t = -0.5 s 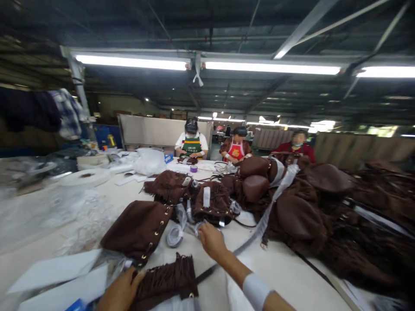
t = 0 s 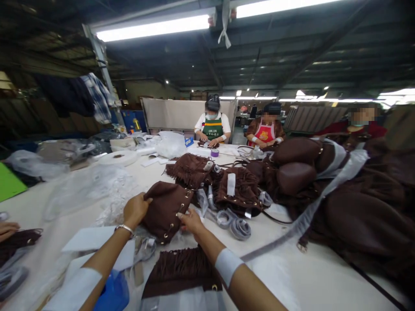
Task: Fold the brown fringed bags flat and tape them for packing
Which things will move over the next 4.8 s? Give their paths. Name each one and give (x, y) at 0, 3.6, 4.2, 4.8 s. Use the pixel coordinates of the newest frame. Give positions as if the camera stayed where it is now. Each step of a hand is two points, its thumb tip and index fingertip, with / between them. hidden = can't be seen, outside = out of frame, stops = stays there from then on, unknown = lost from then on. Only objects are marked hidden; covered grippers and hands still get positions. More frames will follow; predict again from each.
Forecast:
brown fringed bag with gold eyelets: (166, 210) outside outside hidden
brown fringed bag with plastic band: (183, 287) (183, 287) (161, 270) (152, 262)
right hand: (178, 211)/(181, 207) outside outside outside

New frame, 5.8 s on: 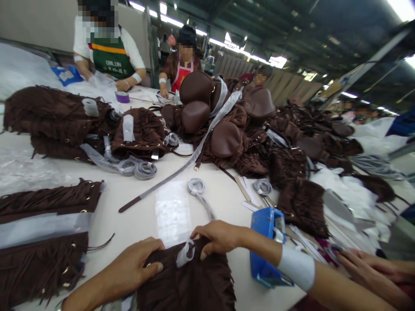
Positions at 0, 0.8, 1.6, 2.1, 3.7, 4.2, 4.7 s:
brown fringed bag with gold eyelets: (188, 282) (198, 282) (194, 284) (206, 276) (206, 273) (205, 266) (192, 276)
left hand: (164, 266)/(165, 261) (193, 257)/(194, 262) (192, 257)/(196, 264) (193, 257)/(196, 272) (191, 259)/(188, 270) unknown
right hand: (203, 260)/(193, 240) (209, 263)/(200, 266) (208, 251)/(207, 253) (205, 255)/(199, 261) (234, 255)/(224, 260) (221, 255)/(210, 259) (226, 262)/(215, 263)

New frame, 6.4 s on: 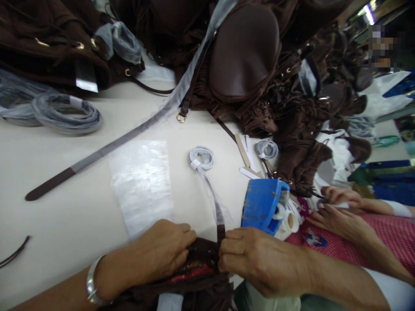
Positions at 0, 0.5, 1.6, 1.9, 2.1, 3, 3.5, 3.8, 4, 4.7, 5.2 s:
brown fringed bag with gold eyelets: (188, 283) (182, 290) (180, 287) (173, 308) outside (170, 304) outside outside outside outside outside
left hand: (184, 248)/(187, 253) (172, 252)/(184, 251) (136, 266)/(141, 272) (130, 274)/(144, 267) (130, 300)/(142, 292) (138, 287)/(129, 284) (155, 282)/(158, 277) (148, 280)/(149, 279) (156, 270)/(151, 276) (153, 272)/(148, 276) (155, 273)/(149, 277)
right hand: (236, 271)/(227, 278) (243, 281)/(237, 284) (198, 240)/(199, 234) (191, 252)/(183, 243) (189, 284)/(189, 274) (197, 274)/(192, 240) (177, 304)/(163, 294) (188, 279)/(184, 271) (172, 298)/(159, 283) (177, 281)/(172, 269) (185, 292)/(180, 286)

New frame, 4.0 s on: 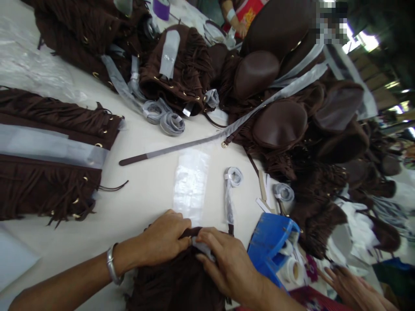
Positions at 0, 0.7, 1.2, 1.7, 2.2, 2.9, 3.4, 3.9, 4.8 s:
brown fringed bag with gold eyelets: (178, 281) (181, 276) (187, 274) (189, 270) (192, 268) (195, 264) (197, 263) (207, 265) (213, 254)
left hand: (190, 237)/(185, 241) (189, 237)/(183, 240) (189, 239)/(184, 241) (189, 244)/(188, 244) (179, 245)/(177, 248) (182, 245)/(175, 245) (182, 242)/(176, 250) (205, 244)/(208, 250) (211, 255)/(212, 254)
right hand: (203, 256)/(197, 242) (206, 248)/(205, 238) (209, 260)/(207, 254) (211, 262)/(212, 249) (207, 238)/(196, 242) (207, 238)/(198, 238) (208, 241)/(199, 241) (221, 248)/(210, 250) (235, 239)/(225, 248)

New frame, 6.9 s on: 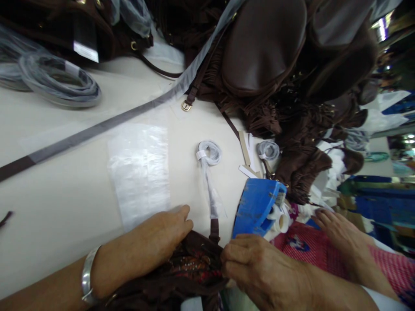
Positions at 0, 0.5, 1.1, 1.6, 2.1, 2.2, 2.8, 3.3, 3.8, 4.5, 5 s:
brown fringed bag with gold eyelets: (178, 281) (177, 285) (163, 276) outside outside (154, 307) outside (151, 310) outside (150, 299) (149, 305)
left hand: (177, 230)/(187, 241) (174, 235)/(185, 235) (124, 282)/(127, 270) (94, 301)/(120, 271) (90, 301)/(99, 285) (95, 291)/(98, 281) (156, 258)/(161, 257) (153, 257)/(160, 253) (96, 294)/(113, 276) (106, 281)/(109, 284) (89, 309)/(104, 280)
right hand: (233, 289)/(235, 291) (229, 269)/(218, 269) (205, 262)/(213, 243) (200, 272)/(199, 242) (198, 259)/(200, 253) (197, 258)/(199, 249) (174, 277)/(166, 265) (182, 268)/(174, 263) (154, 266)/(157, 252) (161, 255)/(156, 260) (141, 299)/(132, 283)

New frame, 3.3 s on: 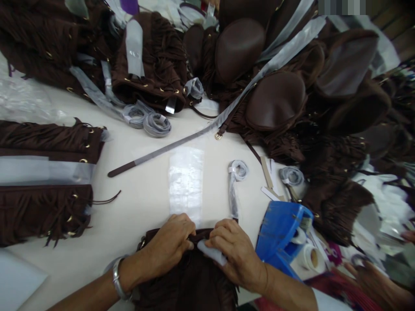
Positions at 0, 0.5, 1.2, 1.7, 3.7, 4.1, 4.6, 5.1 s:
brown fringed bag with gold eyelets: (189, 278) (190, 280) (189, 269) (190, 269) (189, 262) outside outside outside
left hand: (191, 241)/(196, 239) (158, 251)/(168, 243) (163, 245)/(164, 249) (156, 256)/(163, 243) (164, 241)/(153, 243) outside/(182, 285) outside/(186, 299) outside/(204, 303)
right hand: (212, 255)/(206, 248) (194, 243)/(194, 238) (197, 240)/(193, 244) (186, 261)/(179, 251) (217, 241)/(224, 241) (223, 272)/(225, 249) outside outside

